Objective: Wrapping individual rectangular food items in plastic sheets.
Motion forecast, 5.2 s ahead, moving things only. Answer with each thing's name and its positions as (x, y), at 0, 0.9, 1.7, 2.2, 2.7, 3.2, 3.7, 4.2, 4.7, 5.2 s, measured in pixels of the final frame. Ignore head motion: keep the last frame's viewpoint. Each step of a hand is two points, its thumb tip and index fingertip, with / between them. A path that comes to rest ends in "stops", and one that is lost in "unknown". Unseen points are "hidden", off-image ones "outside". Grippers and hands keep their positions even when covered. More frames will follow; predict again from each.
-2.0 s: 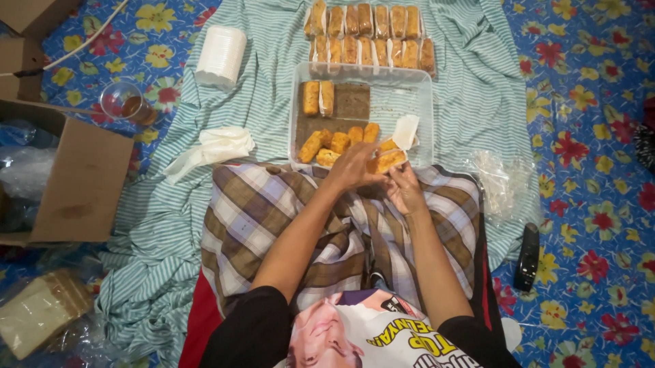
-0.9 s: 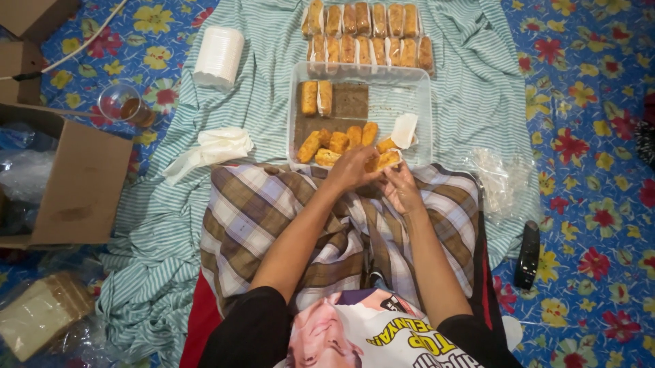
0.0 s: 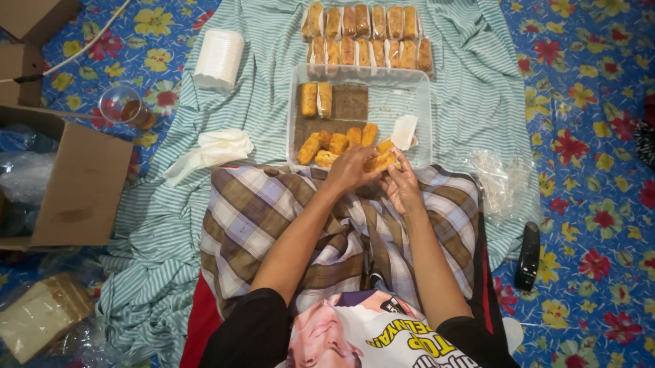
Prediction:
golden breaded roll in white liner and clear plastic wrap: (381, 162) (379, 161) (370, 128) (374, 108) (368, 107) (362, 104) stops
left hand: (377, 176)/(376, 156) (375, 174)/(374, 154) (370, 139)/(363, 124) (373, 113)/(371, 105) (371, 116)/(364, 106) (339, 132)/(340, 123) (346, 148)/(345, 133) (346, 143)/(346, 133) (342, 143)/(340, 138) (344, 142)/(345, 135)
right hand: (388, 166)/(394, 149) (400, 162)/(404, 145) (474, 153)/(462, 143) (480, 145)/(461, 132) stops

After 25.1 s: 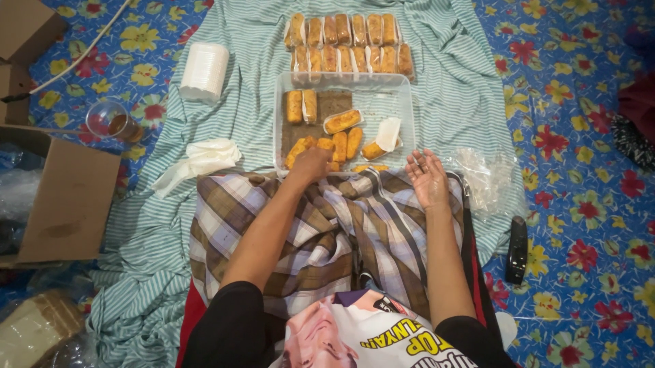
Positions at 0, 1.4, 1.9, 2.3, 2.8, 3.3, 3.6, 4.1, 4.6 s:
left hand: (328, 167)/(329, 162) (329, 159)/(326, 152) (329, 159)/(330, 150) (330, 160)/(329, 147) (331, 159)/(329, 155) (328, 159)/(327, 155) (330, 159)/(330, 151) (328, 162)/(329, 155) (328, 163)/(329, 157)

